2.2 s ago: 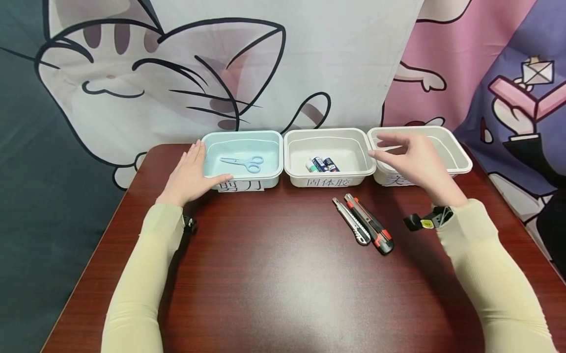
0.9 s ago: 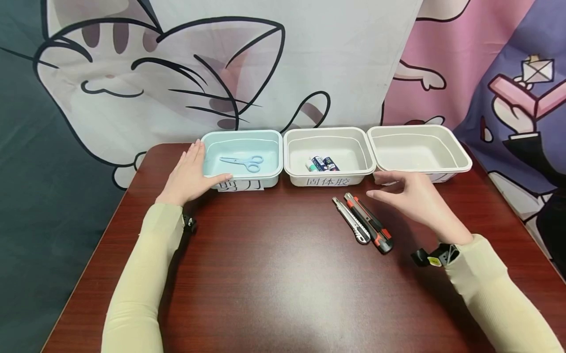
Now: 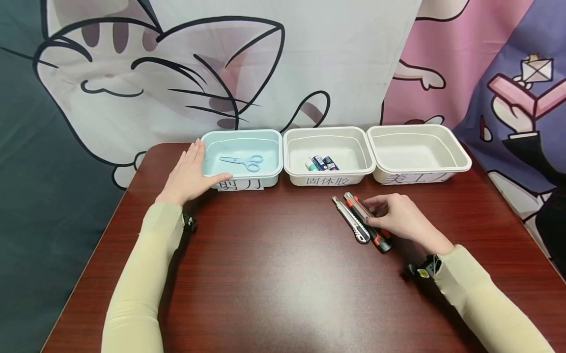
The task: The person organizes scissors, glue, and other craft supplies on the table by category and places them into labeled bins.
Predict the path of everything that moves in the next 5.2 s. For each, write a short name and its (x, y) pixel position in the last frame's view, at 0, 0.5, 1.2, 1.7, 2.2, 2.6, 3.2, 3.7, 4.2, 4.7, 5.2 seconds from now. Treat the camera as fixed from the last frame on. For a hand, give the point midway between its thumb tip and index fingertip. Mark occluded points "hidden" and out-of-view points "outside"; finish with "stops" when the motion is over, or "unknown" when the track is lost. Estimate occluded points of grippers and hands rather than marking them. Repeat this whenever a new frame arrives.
red and black utility knife: (368, 222) (372, 218) (379, 208) (379, 209) (381, 200) (394, 185) (417, 153) (420, 135) (407, 146) (404, 153) (405, 153)
right hand: (366, 212) (371, 214) (387, 213) (389, 212) (392, 204) (406, 189) (427, 156) (429, 136) (417, 146) (414, 145) (420, 134)

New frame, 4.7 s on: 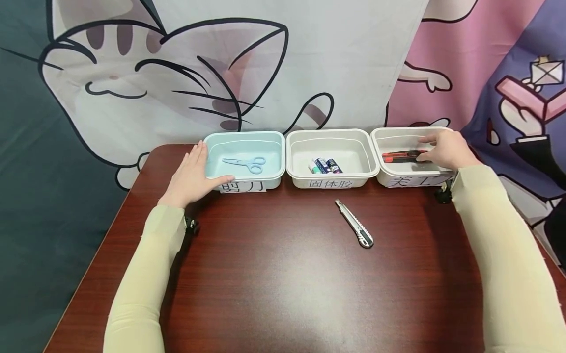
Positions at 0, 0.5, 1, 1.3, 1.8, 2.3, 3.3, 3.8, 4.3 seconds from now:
right hand: (419, 148) (425, 136) (427, 133) (422, 138) (409, 153) (390, 171) (360, 202) (353, 219) (351, 222)

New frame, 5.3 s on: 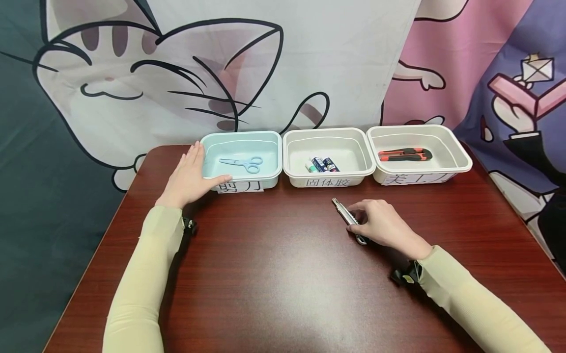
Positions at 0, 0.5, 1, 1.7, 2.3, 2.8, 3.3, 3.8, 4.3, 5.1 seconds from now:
slim white and silver utility knife: (351, 221) (351, 218) (354, 212) (365, 200) (379, 181) (403, 157) (420, 137) (422, 133) (412, 152) (408, 168)
right hand: (348, 220) (350, 217) (353, 213) (363, 201) (379, 182) (401, 157) (419, 137) (422, 134) (414, 152) (415, 141)

